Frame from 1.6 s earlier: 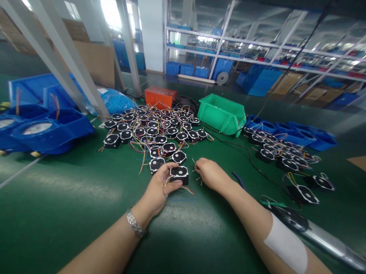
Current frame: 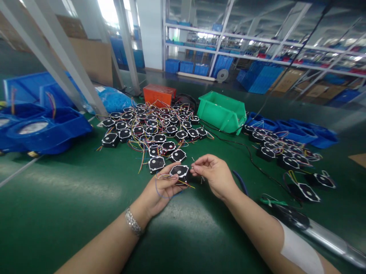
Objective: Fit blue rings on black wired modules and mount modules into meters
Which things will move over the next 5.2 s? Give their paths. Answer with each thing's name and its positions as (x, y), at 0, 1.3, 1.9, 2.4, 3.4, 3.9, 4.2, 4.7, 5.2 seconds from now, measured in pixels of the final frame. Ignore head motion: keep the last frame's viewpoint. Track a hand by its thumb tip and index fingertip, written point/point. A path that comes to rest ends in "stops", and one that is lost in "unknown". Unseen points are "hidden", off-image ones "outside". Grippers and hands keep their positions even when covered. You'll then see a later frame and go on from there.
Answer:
black wired module with white rim: (180, 173) (179, 174) (182, 176) (184, 186) (175, 181) (184, 196) (182, 195) (181, 185) (171, 167)
black wired module with white rim: (266, 154) (266, 154) (266, 154) (266, 154) (266, 154) (266, 154) (266, 154) (266, 147) (259, 152)
left hand: (180, 178)/(180, 163) (178, 180)/(178, 161) (179, 178)/(178, 166) (183, 184)/(184, 172) (175, 174)/(171, 167) (186, 189)/(180, 180) (185, 185)/(177, 179) (177, 179)/(175, 169) (192, 209)/(201, 199)
right hand: (192, 167)/(197, 164) (193, 171)/(186, 168) (207, 178)/(205, 180) (192, 171)/(190, 170) (190, 171)/(186, 169) (185, 176)/(182, 178) (186, 178)/(178, 180) (260, 148)/(264, 141) (256, 156)/(260, 148)

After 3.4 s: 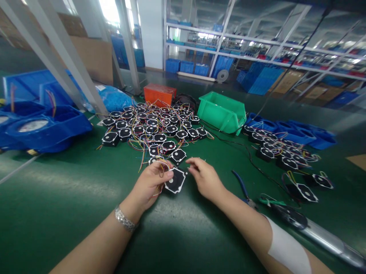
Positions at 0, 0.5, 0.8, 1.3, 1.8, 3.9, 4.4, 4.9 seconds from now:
black wired module with white rim: (176, 180) (184, 195) (182, 194) (180, 185) (171, 167) stops
black wired module with white rim: (266, 154) (266, 154) (266, 154) (265, 147) (258, 153) (249, 166) stops
blue water meter with white dial: (47, 131) (47, 131) (47, 131) (47, 131) (47, 131) (46, 155) (103, 190) (203, 253)
blue-handled cutting pliers: (244, 193) (244, 193) (244, 193) (244, 193) (244, 193) (244, 193) (236, 196) (235, 196)
left hand: (175, 173)/(171, 166) (187, 188)/(180, 179) (185, 184)/(177, 178) (178, 178)/(175, 169) (192, 209)/(200, 199) (36, 158)/(37, 159) unknown
right hand: (190, 170)/(186, 168) (185, 175)/(182, 177) (186, 178)/(178, 179) (260, 149)/(263, 142) (256, 157)/(260, 149) (228, 203)/(236, 176) (227, 192)/(231, 173) unknown

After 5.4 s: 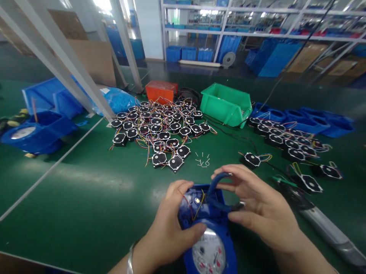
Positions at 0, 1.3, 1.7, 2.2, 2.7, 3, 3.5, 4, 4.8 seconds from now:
black wired module with white rim: (183, 151) (183, 151) (183, 151) (183, 151) (184, 151) (189, 146) (214, 148) (213, 200) (204, 206)
blue water meter with white dial: (205, 231) (203, 229) (205, 237) (207, 233) (204, 229) (202, 229) (204, 233) (203, 249) (201, 240)
blue-handled cutting pliers: (218, 195) (204, 195) (284, 178) (266, 184) (252, 189) stops
left hand: (199, 221)/(195, 184) (200, 224)/(196, 185) (198, 223)/(194, 186) (203, 211)/(206, 198) (192, 207)/(199, 209) (191, 207)/(198, 210) (188, 206)/(196, 203) (194, 225)/(184, 189) (178, 216)/(177, 216)
right hand: (228, 211)/(224, 169) (211, 209)/(210, 174) (280, 186)/(291, 149) (219, 172)/(217, 156) (183, 154)/(183, 150) (190, 151)/(193, 146) (212, 151)/(217, 143) (221, 212)/(211, 202) (212, 213)/(203, 209)

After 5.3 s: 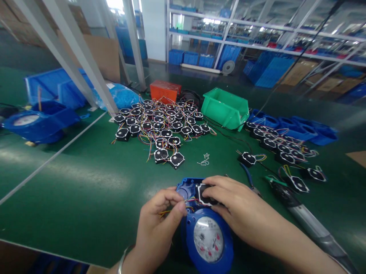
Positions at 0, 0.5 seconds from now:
left hand: (183, 202)/(183, 205) (187, 175)/(186, 169)
right hand: (210, 199)/(202, 198) (303, 196)/(291, 186)

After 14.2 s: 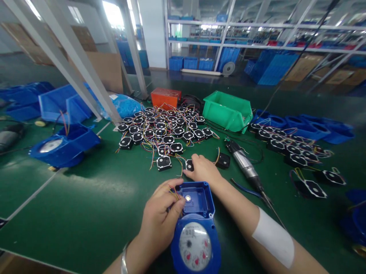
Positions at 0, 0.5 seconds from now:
black wired module with white rim: (190, 165) (199, 148)
left hand: (181, 199)/(184, 209) (180, 162)/(171, 142)
right hand: (185, 171)/(193, 163) (199, 156)/(201, 146)

